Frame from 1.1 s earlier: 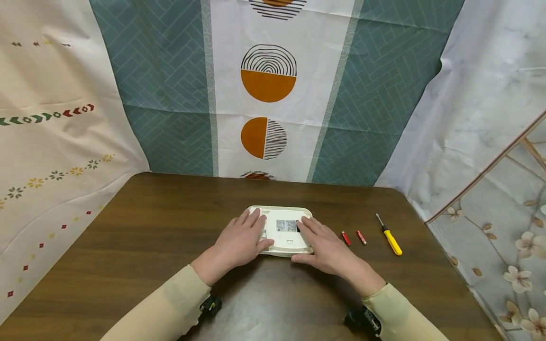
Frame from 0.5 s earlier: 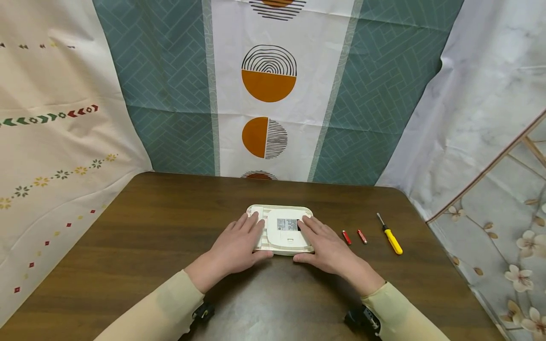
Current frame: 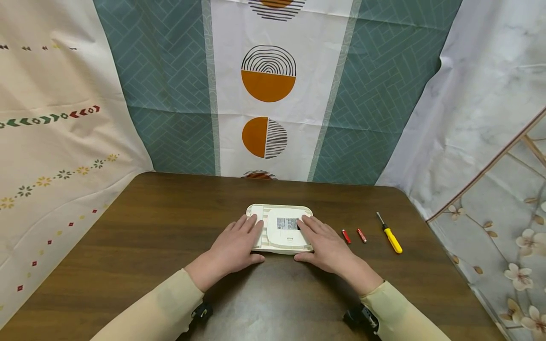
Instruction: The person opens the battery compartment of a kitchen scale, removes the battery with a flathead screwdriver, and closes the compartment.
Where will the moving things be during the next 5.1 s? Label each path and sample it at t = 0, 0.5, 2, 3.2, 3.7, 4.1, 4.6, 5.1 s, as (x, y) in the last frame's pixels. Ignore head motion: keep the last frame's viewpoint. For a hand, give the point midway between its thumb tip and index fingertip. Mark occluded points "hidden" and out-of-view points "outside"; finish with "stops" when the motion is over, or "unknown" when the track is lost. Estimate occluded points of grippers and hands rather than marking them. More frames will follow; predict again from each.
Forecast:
pale green kitchen scale: (280, 228) (279, 229) (280, 221) (283, 215) (284, 213) (282, 206) stops
left hand: (261, 241) (259, 240) (263, 229) (260, 209) (259, 203) (254, 199) stops
right hand: (294, 240) (294, 240) (298, 230) (305, 209) (312, 202) (309, 201) (309, 200) (303, 203)

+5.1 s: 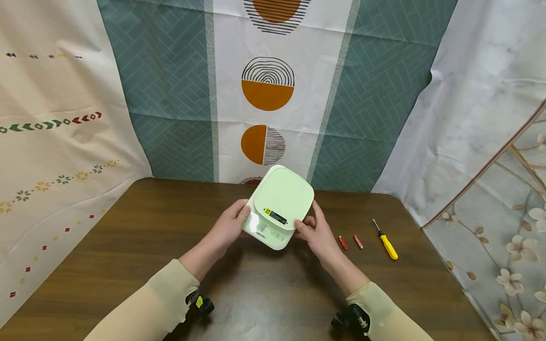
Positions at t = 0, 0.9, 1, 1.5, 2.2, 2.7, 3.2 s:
pale green kitchen scale: (278, 207) (279, 221) (278, 222) (276, 228) (275, 231) (275, 232) hidden
left hand: (251, 206) (252, 229) (251, 231) (249, 240) stops
right hand: (301, 209) (300, 216) (299, 217) (296, 223) (294, 226) (294, 227) unknown

